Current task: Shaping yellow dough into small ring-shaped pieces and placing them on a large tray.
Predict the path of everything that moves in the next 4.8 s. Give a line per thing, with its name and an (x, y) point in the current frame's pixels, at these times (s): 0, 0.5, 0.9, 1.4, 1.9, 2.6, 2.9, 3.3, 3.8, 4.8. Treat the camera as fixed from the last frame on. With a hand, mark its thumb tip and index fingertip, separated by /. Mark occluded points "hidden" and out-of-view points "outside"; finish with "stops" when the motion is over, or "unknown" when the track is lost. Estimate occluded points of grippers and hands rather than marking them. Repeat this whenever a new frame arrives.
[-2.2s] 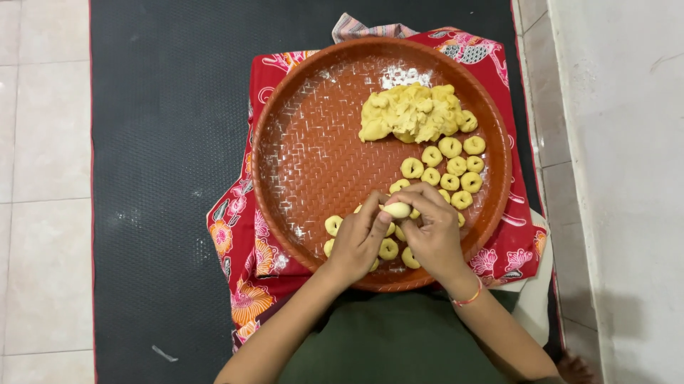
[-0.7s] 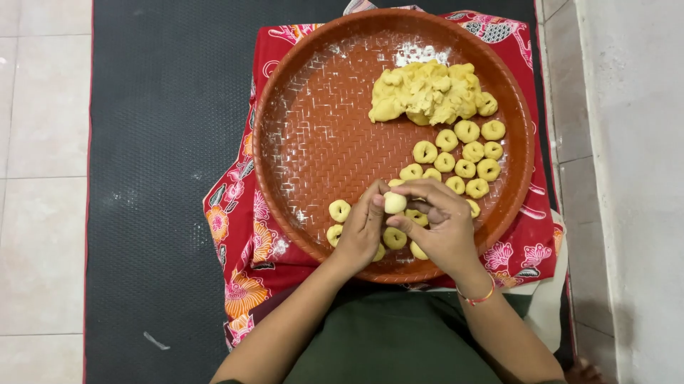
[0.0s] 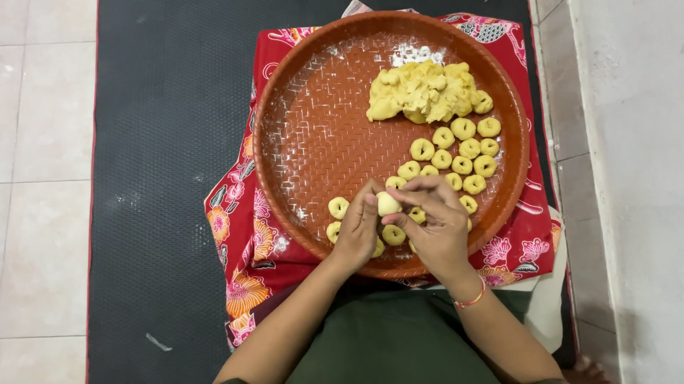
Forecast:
left hand: (372, 187)/(395, 208) (363, 197)/(397, 197) (379, 211)/(388, 223) (382, 219)/(398, 218) (383, 200)/(390, 206) (391, 209)/(391, 212) (395, 211)/(391, 217) (398, 212)/(393, 209) (394, 211)/(399, 208) (381, 196)/(385, 200)
right hand: (382, 214)/(392, 188) (381, 221)/(393, 190) (382, 228)/(396, 201) (385, 231)/(397, 202) (394, 209)/(399, 194) (393, 209)/(391, 190) (394, 216)/(395, 196) (403, 206)/(398, 199) (407, 213)/(401, 210) (380, 223)/(386, 184)

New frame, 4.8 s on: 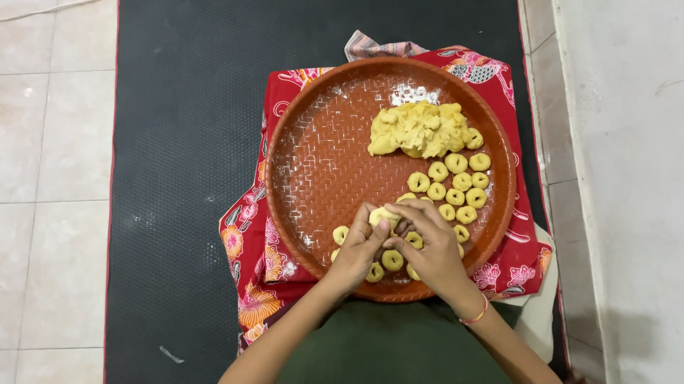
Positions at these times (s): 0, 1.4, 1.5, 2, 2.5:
small yellow dough piece: (384, 219) (367, 252) stops
small yellow dough piece: hidden hidden hidden (397, 126) (386, 136)
left hand: (384, 213)/(388, 216) (362, 235)/(357, 236) (365, 233)/(360, 234) (394, 147)/(378, 117) (387, 147)/(388, 128)
right hand: (384, 237)/(388, 202) (390, 129)/(396, 131) (397, 126)/(398, 135) (390, 130)/(396, 133) (395, 144)/(384, 131)

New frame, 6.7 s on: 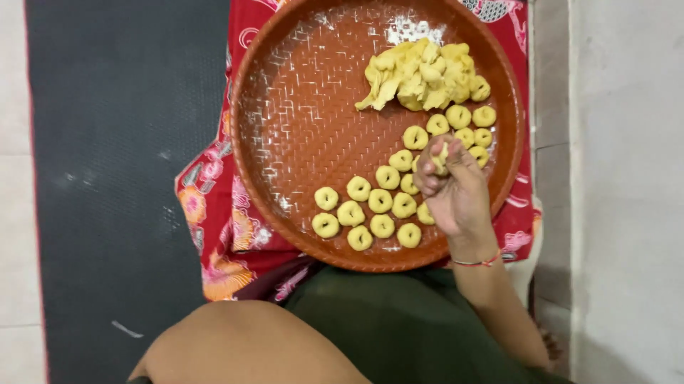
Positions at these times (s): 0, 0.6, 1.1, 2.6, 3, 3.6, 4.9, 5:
small yellow dough piece: (440, 159) (446, 187) (448, 212) (402, 172) (379, 188) (380, 187) (376, 194) (375, 185)
left hand: (380, 369)/(370, 358) (416, 299)/(409, 291) (393, 244)/(395, 229) (375, 203)/(382, 184) (372, 197)/(373, 176) (375, 197)/(377, 185) (373, 195)/(371, 197) (378, 189)/(377, 187)
right hand: (456, 140)/(437, 147) (470, 153)/(453, 184) (476, 175)/(450, 210) (407, 169)/(382, 159) (378, 195)/(371, 175) (383, 193)/(369, 179) (374, 197)/(370, 184) (380, 187)/(376, 180)

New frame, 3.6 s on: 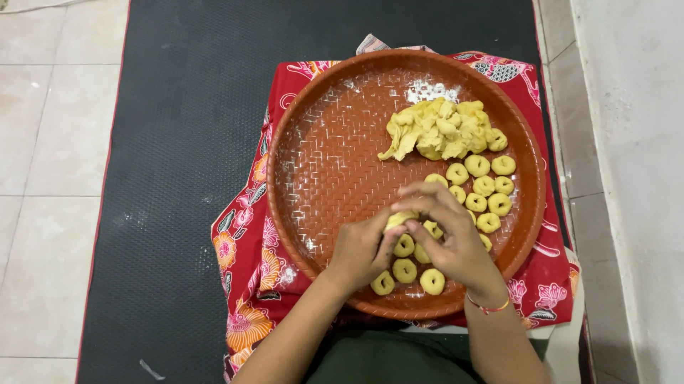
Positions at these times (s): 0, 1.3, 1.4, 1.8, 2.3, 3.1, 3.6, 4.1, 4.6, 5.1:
small yellow dough piece: (401, 221) (397, 227) (396, 219) (396, 147) (403, 152) (458, 97) (415, 113) (416, 123) (439, 119) (417, 115)
left hand: (396, 230)/(397, 219) (394, 228)/(393, 230) (399, 222)/(398, 221) (397, 149)/(398, 156) (391, 157)/(391, 179) (406, 137)/(403, 135) (401, 164)/(394, 155) (399, 150)/(381, 158) (394, 142)/(379, 150) (396, 144)/(382, 149)
right hand: (404, 226)/(391, 213) (395, 230)/(391, 218) (401, 221)/(397, 214) (392, 156)/(386, 141) (391, 160)/(384, 152) (447, 87)/(444, 99) (405, 111)/(396, 114) (404, 127)/(395, 129) (445, 86)/(438, 137) (415, 96)/(406, 107)

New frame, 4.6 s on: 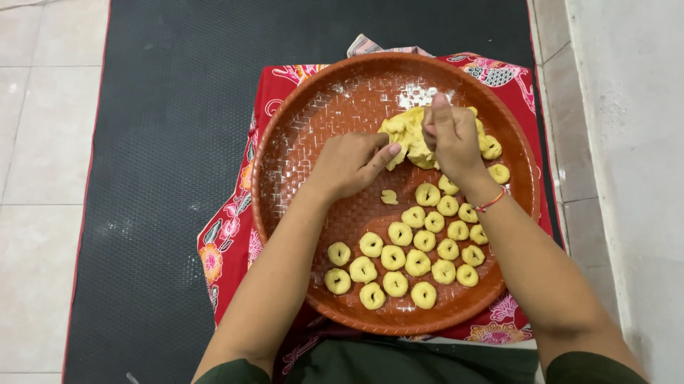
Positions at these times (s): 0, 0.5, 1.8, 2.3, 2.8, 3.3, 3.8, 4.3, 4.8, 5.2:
small yellow dough piece: (436, 124) (416, 120) (405, 122) (405, 130) (403, 126) (400, 126) (402, 128) (390, 136) (391, 135) (398, 142)
left hand: (393, 145)/(379, 155) (395, 147)/(382, 154) (393, 150)/(381, 147) (393, 152)/(380, 147) (395, 150)/(384, 149) (391, 147)/(378, 146) (390, 143)/(375, 145) (385, 140)/(369, 139) (384, 146)/(378, 141) (382, 149)/(384, 148)
right hand: (442, 92)/(436, 142) (414, 103)/(405, 113) (394, 136)/(385, 113) (396, 130)/(387, 143) (392, 131)/(388, 132) (410, 117)/(385, 128) (392, 138)/(386, 125) (390, 143)/(374, 133) (389, 141)/(389, 127) (395, 141)/(398, 135)

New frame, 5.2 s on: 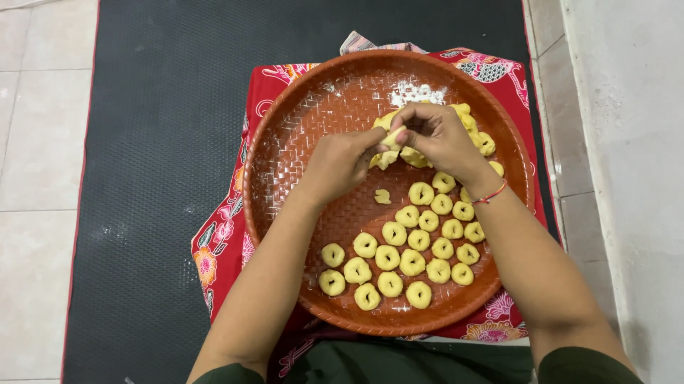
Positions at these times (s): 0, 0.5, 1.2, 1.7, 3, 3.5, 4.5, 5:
small yellow dough piece: (393, 138) (388, 131) (389, 126) (387, 132) (387, 135) (392, 132) (391, 122) (395, 122)
left hand: (378, 146)/(379, 144) (380, 142)/(379, 140) (382, 143)/(380, 136) (378, 137)/(376, 144) (383, 142)/(378, 140) (390, 138)/(383, 137) (383, 129)/(381, 130) (385, 133)/(379, 132)
right hand: (391, 137)/(393, 130) (381, 147)/(381, 120) (383, 145)/(387, 107) (376, 149)/(376, 116) (380, 146)/(384, 126) (387, 148)/(390, 121) (387, 133)/(382, 116) (391, 133)/(389, 116)

